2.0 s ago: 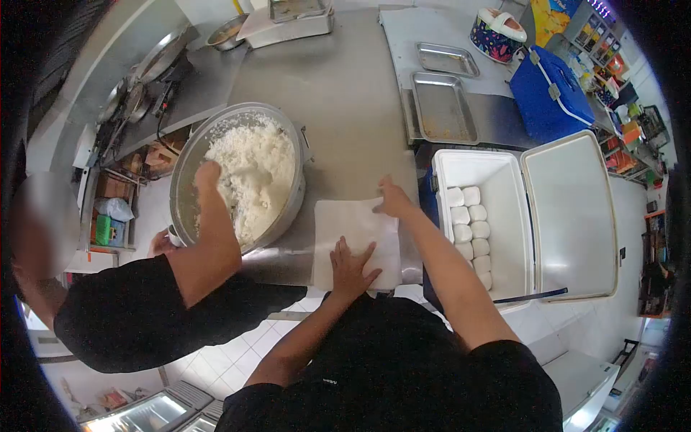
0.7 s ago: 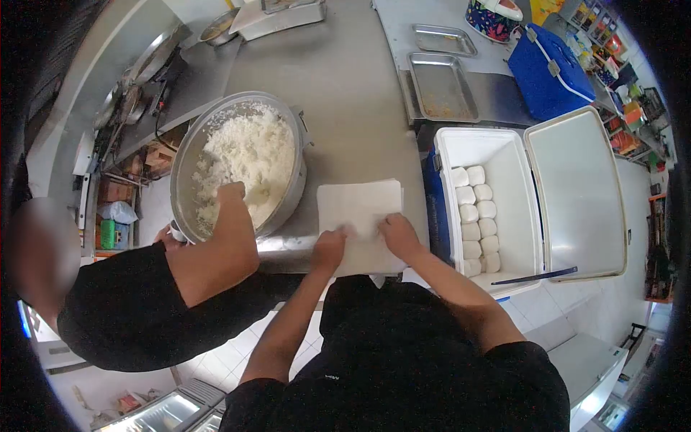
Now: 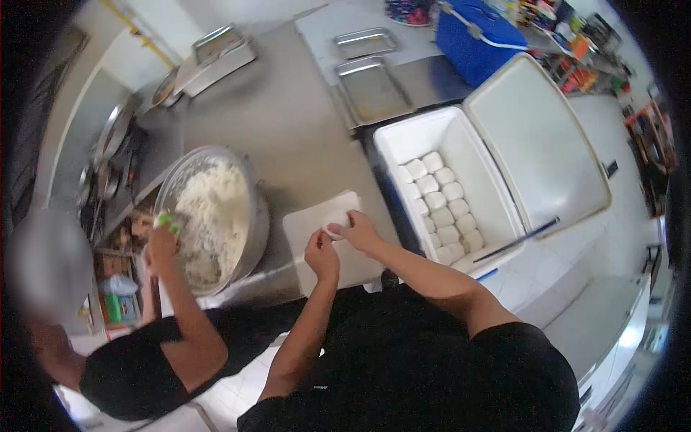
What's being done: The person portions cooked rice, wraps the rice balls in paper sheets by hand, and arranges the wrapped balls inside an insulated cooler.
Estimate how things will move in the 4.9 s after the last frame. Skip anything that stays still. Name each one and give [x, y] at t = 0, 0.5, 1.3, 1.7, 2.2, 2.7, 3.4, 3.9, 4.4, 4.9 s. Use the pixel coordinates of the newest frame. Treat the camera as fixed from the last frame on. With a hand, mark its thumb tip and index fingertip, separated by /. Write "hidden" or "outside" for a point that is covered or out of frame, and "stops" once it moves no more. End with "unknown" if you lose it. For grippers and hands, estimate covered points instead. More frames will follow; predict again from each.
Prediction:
paper-wrapped rice ball: [336, 229] [388, 235] [430, 237] [432, 236] hidden hidden hidden hidden hidden hidden
paper-wrapped rice ball: hidden hidden hidden hidden [318, 237] [330, 244] [331, 239] [328, 244] [335, 243] [334, 239]
left hand: [326, 232]/[325, 232] [393, 237]/[352, 204] [330, 277]/[325, 269] [336, 290]/[327, 279] [327, 287]/[323, 276] [319, 268]/[313, 266] [356, 264]/[340, 237] [361, 267]/[341, 252] [324, 263]/[319, 248] [318, 243]/[316, 237]
right hand: [331, 226]/[342, 223] [396, 241]/[402, 229] [426, 249]/[425, 245] [428, 246]/[428, 244] [389, 233]/[397, 237] [358, 254]/[356, 245] [339, 212]/[344, 195] [340, 253]/[334, 243] [354, 256]/[353, 244] [347, 235]/[350, 232]

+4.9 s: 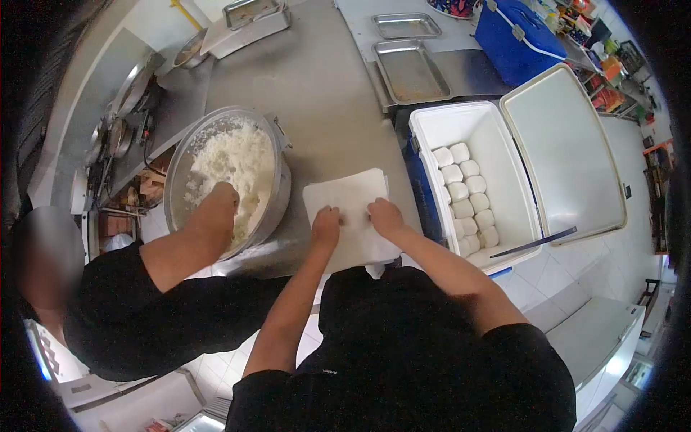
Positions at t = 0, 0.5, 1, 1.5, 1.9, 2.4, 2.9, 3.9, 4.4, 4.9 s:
paper-wrapped rice ball: [355, 217] [359, 194] [459, 185] [447, 214] [450, 212] [454, 207] stops
paper-wrapped rice ball: hidden hidden hidden hidden hidden hidden [353, 223] [348, 222] [348, 224] [339, 226]
left hand: [339, 219]/[337, 213] [354, 198]/[347, 199] [393, 233]/[380, 197] [365, 237]/[354, 218] [356, 252]/[355, 238] [351, 241]/[349, 230] [346, 255]/[344, 249] [377, 246]/[357, 219] [378, 246]/[362, 221] [332, 239]/[310, 221]
right hand: [370, 214]/[373, 212] [358, 200]/[368, 193] [456, 190]/[459, 180] [443, 211]/[439, 209] [444, 192]/[449, 191] [376, 249]/[375, 234] [380, 251]/[380, 236] [361, 193]/[376, 191] [354, 212]/[349, 205] [352, 245]/[351, 221]

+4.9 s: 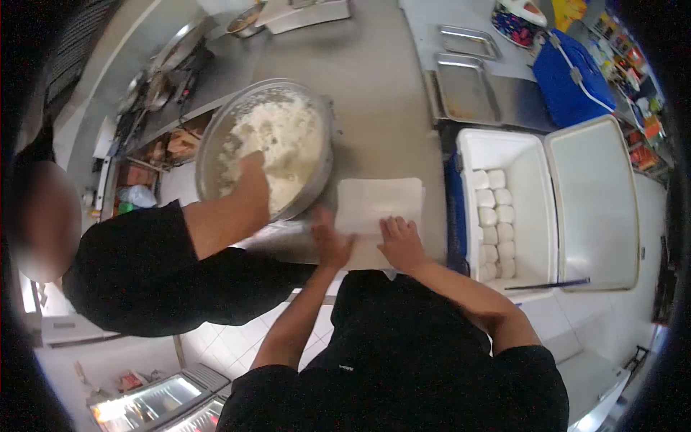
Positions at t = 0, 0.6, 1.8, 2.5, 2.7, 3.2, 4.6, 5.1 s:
paper-wrapped rice ball: [370, 225] [381, 214] [496, 253] [497, 270] [497, 271] [506, 269] stops
left hand: [361, 236]/[342, 213] [364, 214]/[362, 209] [437, 255]/[421, 204] [376, 263]/[375, 250] [375, 257]/[377, 245] [365, 242]/[360, 244] [403, 258]/[389, 235] [367, 245]/[368, 232]
right hand: [380, 246]/[384, 222] [399, 219]/[399, 217] [481, 248]/[477, 234] [482, 259]/[484, 255] [481, 254]/[486, 252] [402, 260]/[409, 236] [383, 238]/[387, 229] [399, 247]/[401, 230]

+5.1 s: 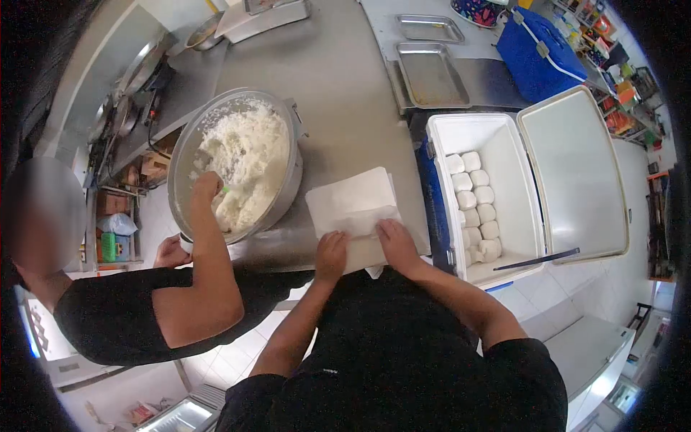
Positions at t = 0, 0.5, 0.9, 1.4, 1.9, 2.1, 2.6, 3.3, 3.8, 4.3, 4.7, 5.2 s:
paper-wrapped rice ball: [360, 224] [361, 228] [394, 203] [494, 188] [453, 205] stops
left hand: [347, 246]/[346, 233] [346, 227]/[345, 226] [382, 204]/[373, 198] [414, 232]/[393, 187] [377, 242]/[367, 220] [369, 243]/[362, 225] [370, 242]/[365, 229] [346, 263]/[342, 256] [344, 257]/[341, 250] [338, 242]/[335, 238] [349, 260]/[346, 246] [353, 260]/[341, 239]
right hand: [380, 243]/[379, 226] [372, 216]/[375, 219] [387, 215]/[395, 209] [486, 193]/[483, 183] [445, 200]/[445, 198] [467, 196]/[467, 193] [482, 257]/[482, 248] [475, 243]/[476, 247] [464, 206]/[465, 201] [399, 238]/[394, 232] [403, 253]/[395, 241] [384, 249]/[386, 243]

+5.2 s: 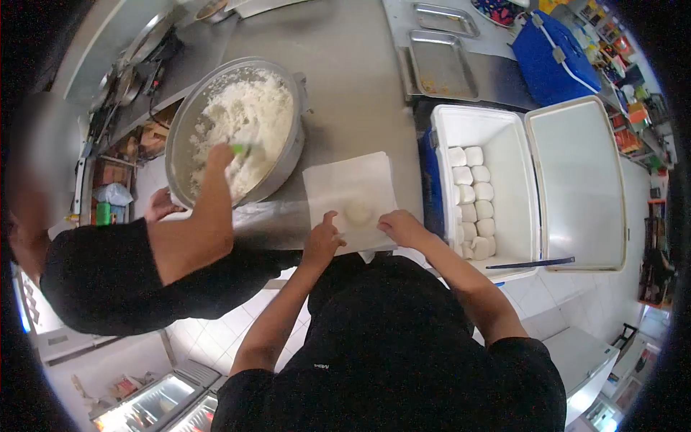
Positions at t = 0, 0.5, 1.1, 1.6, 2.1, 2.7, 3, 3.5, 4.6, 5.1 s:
paper-wrapped rice ball: [357, 212] [358, 206] [367, 211] [368, 213] [360, 205] [350, 208] [361, 207] [359, 201] [469, 176] [440, 179]
left hand: [345, 238]/[336, 215] [376, 257]/[369, 240] [378, 249]/[367, 215] [383, 240]/[367, 206] [389, 235]/[376, 203] [342, 218]/[324, 201] [342, 221]/[340, 205] [344, 199]/[342, 190] [404, 227]/[396, 187] [354, 249]/[355, 226]
right hand: [379, 231]/[381, 225] [378, 209]/[385, 206] [388, 223]/[390, 213] [382, 218]/[387, 218] [371, 189]/[370, 182] [362, 230]/[365, 203] [385, 213]/[385, 207] [377, 203]/[378, 203] [469, 180]/[475, 175] [448, 168]/[448, 165]

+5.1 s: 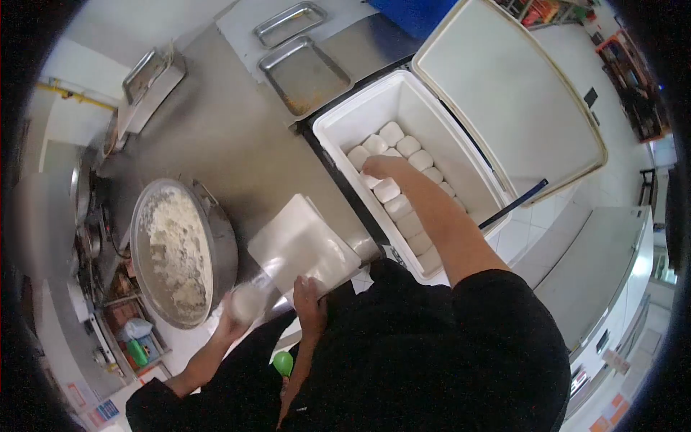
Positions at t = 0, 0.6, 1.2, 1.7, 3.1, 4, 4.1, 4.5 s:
paper-wrapped rice ball: hidden [302, 254] [301, 258] [298, 259] [299, 253] [304, 239] [298, 237] [341, 215]
left hand: [324, 297]/[311, 280] [309, 291]/[303, 286] [327, 291]/[313, 280] [327, 276]/[303, 255] [283, 263]/[273, 247] [297, 249]/[293, 246] [298, 243]/[290, 241] [323, 246]/[284, 213]
right hand: [370, 164]/[371, 160] [338, 280]/[330, 264] [319, 236]/[327, 240] [300, 221]/[311, 209] [320, 251]/[318, 248] [303, 240]/[306, 233] [302, 243]/[300, 227] [342, 214]/[338, 189]

